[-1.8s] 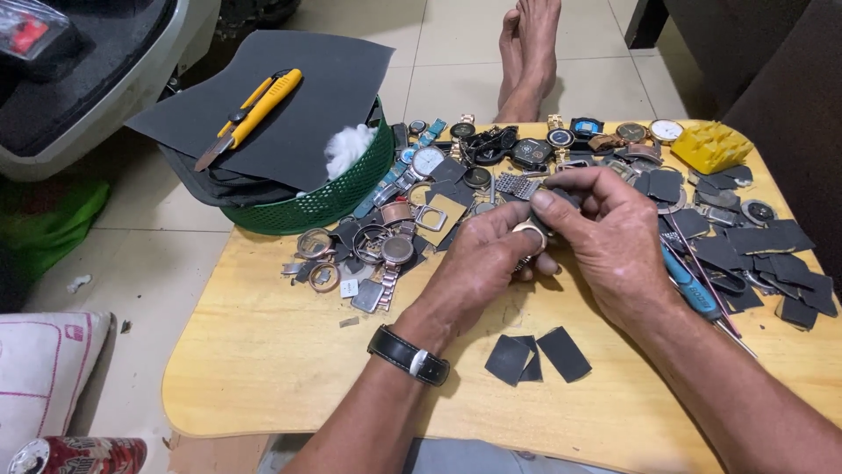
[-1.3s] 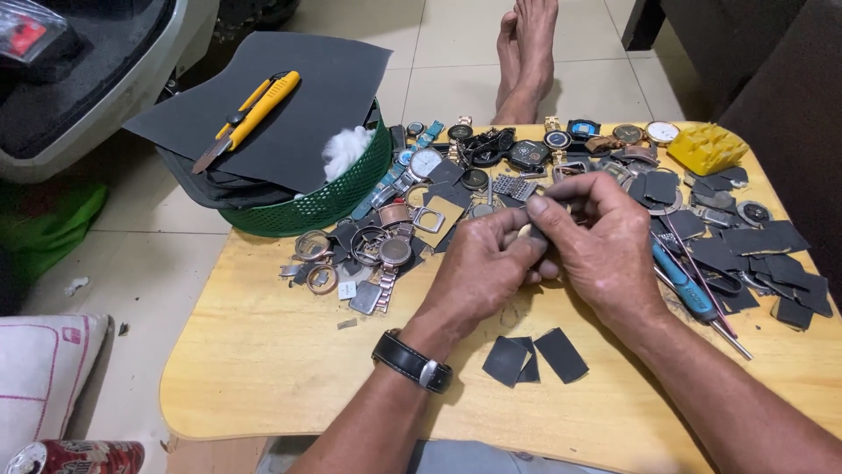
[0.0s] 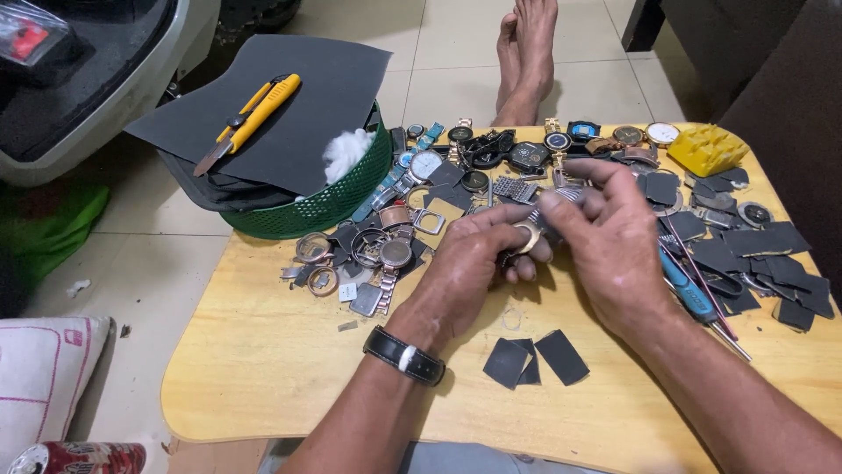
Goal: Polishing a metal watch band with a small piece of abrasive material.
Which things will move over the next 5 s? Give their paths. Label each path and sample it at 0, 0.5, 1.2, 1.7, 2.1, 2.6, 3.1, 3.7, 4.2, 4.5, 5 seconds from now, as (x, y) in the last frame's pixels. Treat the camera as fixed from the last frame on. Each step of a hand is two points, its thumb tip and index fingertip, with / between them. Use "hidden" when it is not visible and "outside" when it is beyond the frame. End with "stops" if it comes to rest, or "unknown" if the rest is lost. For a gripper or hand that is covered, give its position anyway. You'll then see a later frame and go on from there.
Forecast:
left hand: (521, 232)/(538, 214) (536, 245)/(557, 228) (541, 246)/(551, 235) (529, 239)/(538, 233) (522, 235)/(546, 235) (528, 229)/(547, 227) (544, 230)/(549, 227) (537, 233)/(555, 228) (529, 246)/(555, 243) (534, 252)/(557, 256) (534, 241)/(556, 247)
right hand: (551, 194)/(573, 162) (563, 184)/(584, 165) (554, 192)/(582, 169) (534, 204)/(565, 180) (532, 204)/(562, 179) (558, 189)/(574, 172) (555, 190)/(570, 190) (544, 197)/(570, 175) (546, 195)/(561, 172) (550, 190)/(560, 175) (538, 202)/(554, 174)

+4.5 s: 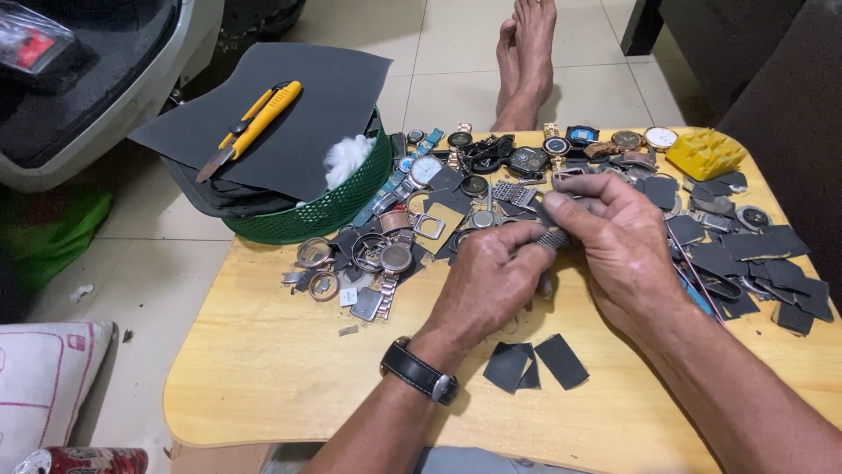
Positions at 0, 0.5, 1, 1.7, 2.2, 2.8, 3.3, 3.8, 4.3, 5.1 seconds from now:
metal link-band watch with gold case: (551, 240) (550, 231) (555, 232) (556, 230) (544, 223) (545, 225) (539, 226) (534, 231) (539, 229) (524, 232)
left hand: (538, 253)/(561, 257) (538, 242)/(559, 248) (542, 245)/(557, 240) (542, 239)/(559, 246) (529, 232)/(551, 247) (539, 242)/(545, 241) (529, 246)/(548, 240) (535, 244)/(543, 230) (537, 242)/(545, 226) (529, 244)/(545, 228)
right hand: (553, 191)/(563, 177) (541, 203)/(557, 176) (544, 202)/(563, 182) (574, 191)/(586, 174) (545, 201)/(564, 174) (548, 203)/(571, 180) (541, 208)/(558, 177) (547, 203)/(572, 171) (552, 200)/(578, 175) (532, 219)/(561, 177)

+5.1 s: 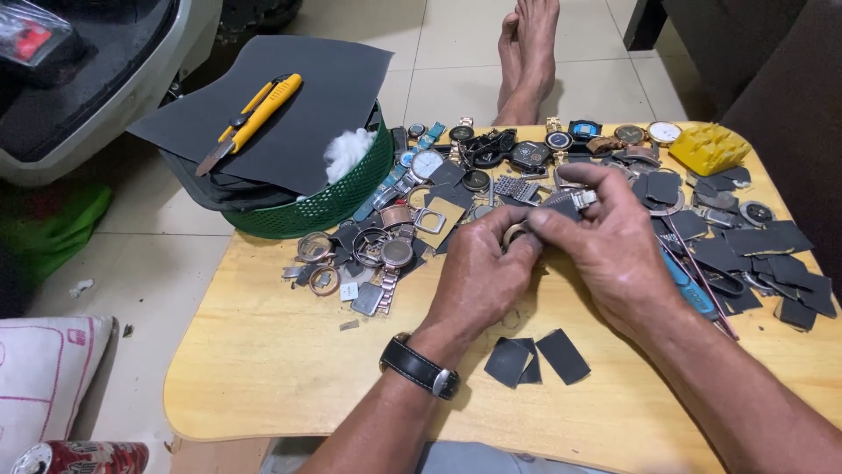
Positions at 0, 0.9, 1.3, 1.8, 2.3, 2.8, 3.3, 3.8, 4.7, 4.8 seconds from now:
metal link-band watch with gold case: (524, 229) (521, 237) (523, 231) (530, 229) (538, 230) (547, 225) (543, 228) (553, 228) (532, 235) (537, 236)
small folded piece of dark sandpaper: (547, 215) (530, 227) (533, 226) (535, 222) (544, 217) (570, 200) (559, 208) (557, 203) (550, 219) (556, 211)
left hand: (528, 241)/(545, 224) (530, 253)/(548, 236) (526, 250)/(546, 231) (514, 220)/(533, 211) (524, 226)/(543, 205) (534, 235)/(549, 224) (525, 235)/(546, 225) (532, 228)/(550, 231) (540, 239)/(549, 236) (542, 240)/(553, 236)
right hand: (531, 216)/(561, 173) (518, 213)/(523, 200) (534, 209)/(556, 179) (534, 198)/(571, 171) (547, 195)/(576, 167) (568, 186)/(576, 170) (556, 191)/(559, 180) (566, 190)/(576, 174) (548, 196)/(562, 189) (561, 184)/(577, 176)

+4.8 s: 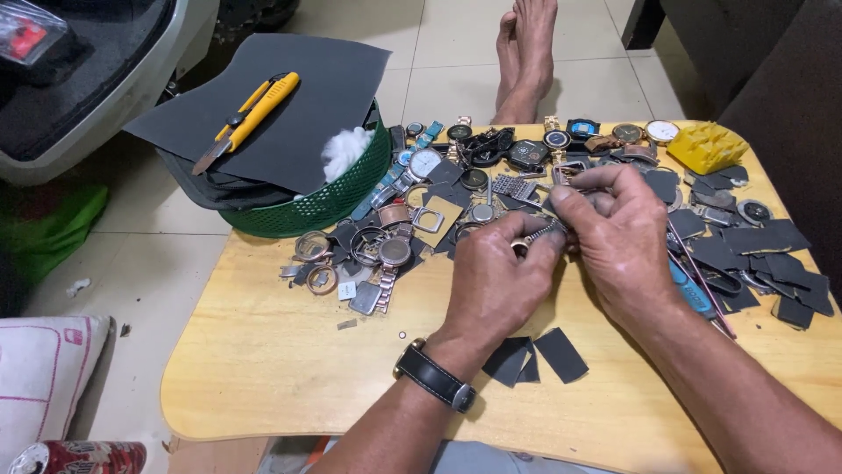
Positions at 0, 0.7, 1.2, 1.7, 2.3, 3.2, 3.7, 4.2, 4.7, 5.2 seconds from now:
metal link-band watch with gold case: (535, 234) (526, 236) (526, 235) (530, 236) (531, 232) (540, 234) (536, 234) (538, 231) (551, 221) (536, 218)
small folded piece of dark sandpaper: (555, 209) (543, 221) (543, 224) (549, 215) (565, 202) (550, 223) (549, 221) (541, 223) (569, 207) (544, 216)
left hand: (541, 238)/(552, 234) (535, 242)/(546, 237) (533, 242)/(546, 237) (541, 242)/(549, 235) (537, 239)/(546, 231) (536, 235)/(556, 230) (538, 238)/(556, 226) (531, 233)/(549, 226) (532, 233)/(552, 229) (528, 227)/(548, 227)
right hand: (560, 182)/(576, 174) (529, 206)/(549, 177) (536, 207)/(551, 180) (547, 195)/(564, 177) (548, 194)/(564, 172) (551, 202)/(561, 194) (550, 200)/(560, 181) (542, 198)/(566, 172) (575, 182)/(595, 162) (548, 203)/(548, 182)

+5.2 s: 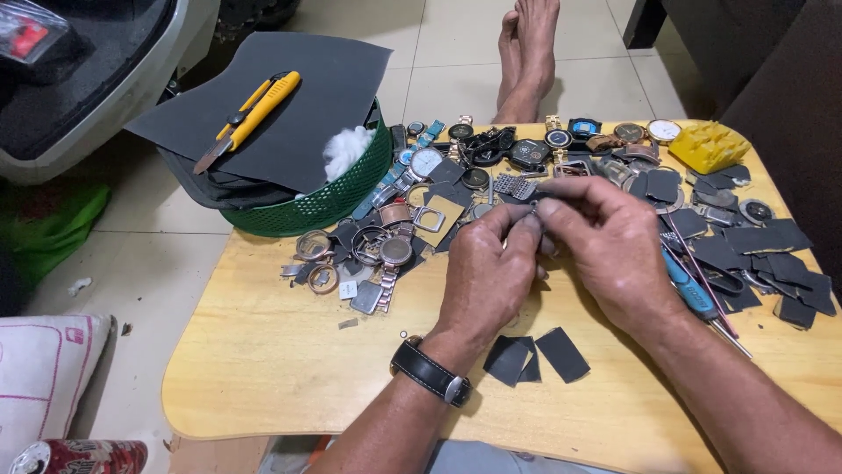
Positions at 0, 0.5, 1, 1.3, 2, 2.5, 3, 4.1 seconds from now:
metal link-band watch with gold case: (535, 216) (533, 225) (522, 233) (522, 234) (520, 230) (535, 230) (547, 227) (550, 228)
left hand: (527, 225)/(547, 225) (534, 229)/(555, 235) (529, 236)/(540, 228) (527, 240)/(538, 234) (536, 229)/(540, 221) (541, 237)/(550, 229) (538, 233)/(554, 234) (534, 235)/(548, 234)
right hand: (547, 202)/(547, 181) (544, 205)/(541, 187) (540, 213)/(537, 188) (548, 208)/(549, 181) (532, 207)/(536, 182) (559, 191)/(562, 177) (559, 197)/(570, 176) (549, 200)/(568, 182)

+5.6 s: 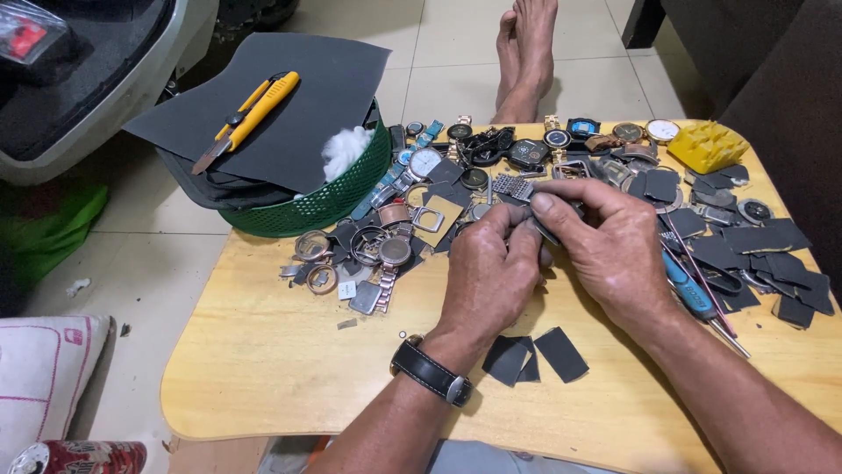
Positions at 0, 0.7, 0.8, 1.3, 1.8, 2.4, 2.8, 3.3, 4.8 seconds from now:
metal link-band watch with gold case: (534, 222) (545, 225) (548, 226) (544, 230) (559, 226) (567, 214) (560, 212) (549, 222) (543, 226)
small folded piece of dark sandpaper: (542, 222) (552, 214) (552, 214) (547, 218) (562, 207) (577, 198) (565, 199) (560, 200) (551, 218)
left hand: (525, 229)/(543, 231) (535, 235)/(549, 234) (536, 235)/(550, 234) (527, 227)/(547, 229) (543, 231)/(559, 226) (555, 223)/(573, 214) (549, 213)/(561, 215) (541, 232)/(536, 181) (532, 222)/(542, 211)
right hand: (530, 202)/(537, 189) (555, 199)/(566, 184) (559, 197)/(566, 185) (546, 194)/(555, 182) (562, 181)/(571, 177) (580, 177)/(579, 171) (568, 189)/(573, 178) (562, 185)/(581, 164) (544, 193)/(545, 183)

